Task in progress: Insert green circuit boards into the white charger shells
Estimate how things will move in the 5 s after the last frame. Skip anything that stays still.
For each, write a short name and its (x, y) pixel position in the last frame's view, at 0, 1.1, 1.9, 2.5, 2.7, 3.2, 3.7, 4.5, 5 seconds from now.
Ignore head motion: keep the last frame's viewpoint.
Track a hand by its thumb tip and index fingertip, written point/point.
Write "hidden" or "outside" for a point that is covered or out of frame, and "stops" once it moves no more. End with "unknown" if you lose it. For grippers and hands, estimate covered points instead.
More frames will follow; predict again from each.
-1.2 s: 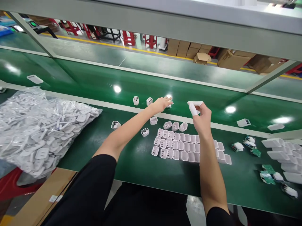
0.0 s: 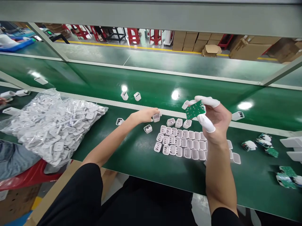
green circuit board: (195, 110) (165, 121) (160, 119) (162, 109) (161, 111) hidden hidden hidden hidden
white charger shell: (156, 117) (161, 120) (163, 121) (168, 116) (168, 117) (171, 118) (184, 112) (183, 117) (182, 116)
white charger shell: (186, 105) (186, 105) (186, 105) (186, 105) (186, 105) (186, 105) (153, 106) (141, 105) (121, 103)
left hand: (152, 120)/(156, 117) (174, 118)/(168, 113) (173, 120)/(169, 115) (180, 121)/(171, 114) (181, 122)/(177, 114) (166, 115)/(163, 105) (154, 109)/(152, 109) (186, 128)/(182, 111) (185, 123)/(180, 113)
right hand: (195, 115)/(200, 99) (168, 136)/(181, 116) (169, 132)/(173, 115) (170, 126)/(170, 104) (171, 127)/(166, 106) (172, 121)/(170, 108) (180, 120)/(190, 106) (201, 121)/(185, 107) (188, 111)/(183, 104)

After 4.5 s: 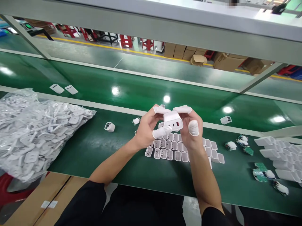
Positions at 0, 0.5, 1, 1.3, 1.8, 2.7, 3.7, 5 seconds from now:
white charger shell: (173, 121) (183, 118) (184, 117) (182, 118) (184, 119) hidden (117, 149) (134, 104)
white charger shell: (123, 107) (89, 103) stops
left hand: (175, 132)/(172, 115) (174, 128)/(171, 118) (175, 125)/(166, 115) (175, 125)/(168, 116) (175, 127)/(168, 118) (139, 122)/(136, 115) (126, 142)/(122, 140) (139, 102)/(138, 96)
right hand: (188, 125)/(175, 112) (177, 116)/(173, 109) (176, 115)/(171, 109) (174, 117)/(172, 111) (176, 119)/(174, 112) (173, 120)/(175, 106) (182, 121)/(183, 112) (177, 118)/(177, 111)

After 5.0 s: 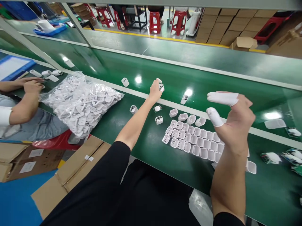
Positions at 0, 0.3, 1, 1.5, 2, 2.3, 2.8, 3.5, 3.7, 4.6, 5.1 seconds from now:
white charger shell: (161, 87) (93, 69) stops
green circuit board: (158, 109) (158, 109) (180, 107) (224, 102) (211, 102) (200, 109) (193, 108) (190, 118) (195, 121) (191, 121) (190, 119)
white charger shell: (174, 113) (174, 113) (174, 112) (174, 111) (178, 103) (182, 111) stops
left hand: (162, 89)/(162, 83) (162, 95)/(159, 88) (179, 108)/(177, 106) (175, 114)/(172, 108) (183, 107)/(180, 101) (194, 114)/(195, 103) (194, 114)/(190, 104) (199, 122)/(188, 105) (196, 115)/(186, 111) (198, 115)/(190, 111) (195, 112)/(190, 111)
right hand: (207, 107)/(209, 100) (207, 106)/(209, 99) (185, 109)/(187, 103) (227, 96)/(232, 83) (217, 96)/(206, 90) (205, 100)/(192, 108) (189, 109)/(194, 104) (186, 130)/(206, 108) (185, 132)/(213, 109) (183, 127)/(204, 108) (183, 126)/(203, 107)

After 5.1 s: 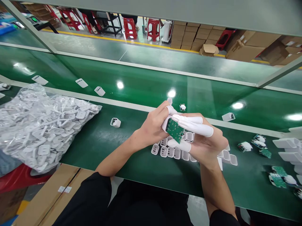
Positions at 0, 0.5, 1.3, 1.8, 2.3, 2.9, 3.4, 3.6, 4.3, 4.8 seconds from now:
green circuit board: (175, 130) (172, 111) hidden hidden hidden hidden hidden hidden hidden hidden
white charger shell: (168, 124) (171, 114) (173, 131) (100, 187) (108, 164) (124, 138) (127, 135) (127, 135) (128, 135) (129, 133)
green circuit board: (183, 107) (183, 107) (183, 107) (183, 107) (183, 107) (183, 107) (183, 107) (183, 107) (128, 89) (102, 79)
white charger shell: (169, 101) (169, 101) (169, 101) (169, 101) (169, 101) (169, 101) (169, 101) (169, 101) (97, 89) (102, 86)
left hand: (179, 122)/(173, 123) (184, 126)/(178, 117) (172, 154)/(169, 124) outside/(105, 179) (97, 180)/(111, 155) (126, 142)/(127, 140) (128, 137)/(131, 136) (128, 137)/(131, 135) (124, 142)/(131, 137) (126, 137)/(133, 135)
right hand: (169, 140)/(184, 124) (171, 130)/(176, 105) (180, 136)/(175, 116) (70, 211)/(106, 162) (100, 166)/(110, 152) (147, 144)/(143, 137) (157, 145)/(151, 141) (141, 119)/(142, 119) (103, 88)/(108, 85) (109, 86)/(111, 81)

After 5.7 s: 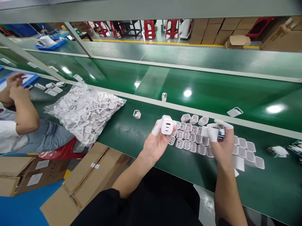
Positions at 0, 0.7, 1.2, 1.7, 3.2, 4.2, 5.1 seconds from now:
white charger shell: (167, 125) (131, 123) stops
green circuit board: (220, 133) (214, 135) (194, 120) (193, 100) (188, 98) (187, 97) hidden
white charger shell: (206, 132) (199, 134) (181, 124) (180, 94) (179, 94) (182, 98) (193, 94)
left hand: (161, 120)/(166, 120) (134, 123)/(128, 122) (186, 129)/(185, 123) (191, 115)/(189, 97) (188, 121)/(196, 99) (190, 123)/(196, 100) (196, 118)/(187, 107)
right hand: (209, 128)/(215, 120) (204, 132)/(210, 122) (189, 120)/(189, 109) (197, 98)/(193, 99) (187, 125)/(200, 103) (187, 118)/(193, 98) (197, 105)/(188, 102)

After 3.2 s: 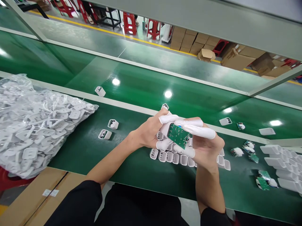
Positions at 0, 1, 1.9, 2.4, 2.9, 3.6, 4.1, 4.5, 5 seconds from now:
white charger shell: (167, 129) (168, 129) (181, 130) (145, 189) (125, 160) (134, 133) (136, 95) (133, 92) (133, 92)
green circuit board: (241, 126) (241, 126) (241, 126) (241, 126) (241, 126) (241, 126) (241, 126) (241, 126) (218, 111)
left hand: (173, 141)/(182, 120) (175, 145)/(181, 119) (182, 140)/(172, 124) (123, 158)/(126, 146) (128, 152)/(124, 148) (136, 113)/(136, 114) (134, 88)/(131, 87) (115, 84)/(109, 80) (179, 112)/(185, 112)
right hand: (172, 148)/(188, 129) (172, 139)/(180, 120) (184, 128)/(173, 119) (137, 190)/(133, 156) (141, 182)/(135, 153) (193, 152)/(184, 129) (189, 138)/(182, 122) (215, 117)/(204, 108) (175, 110)/(180, 107)

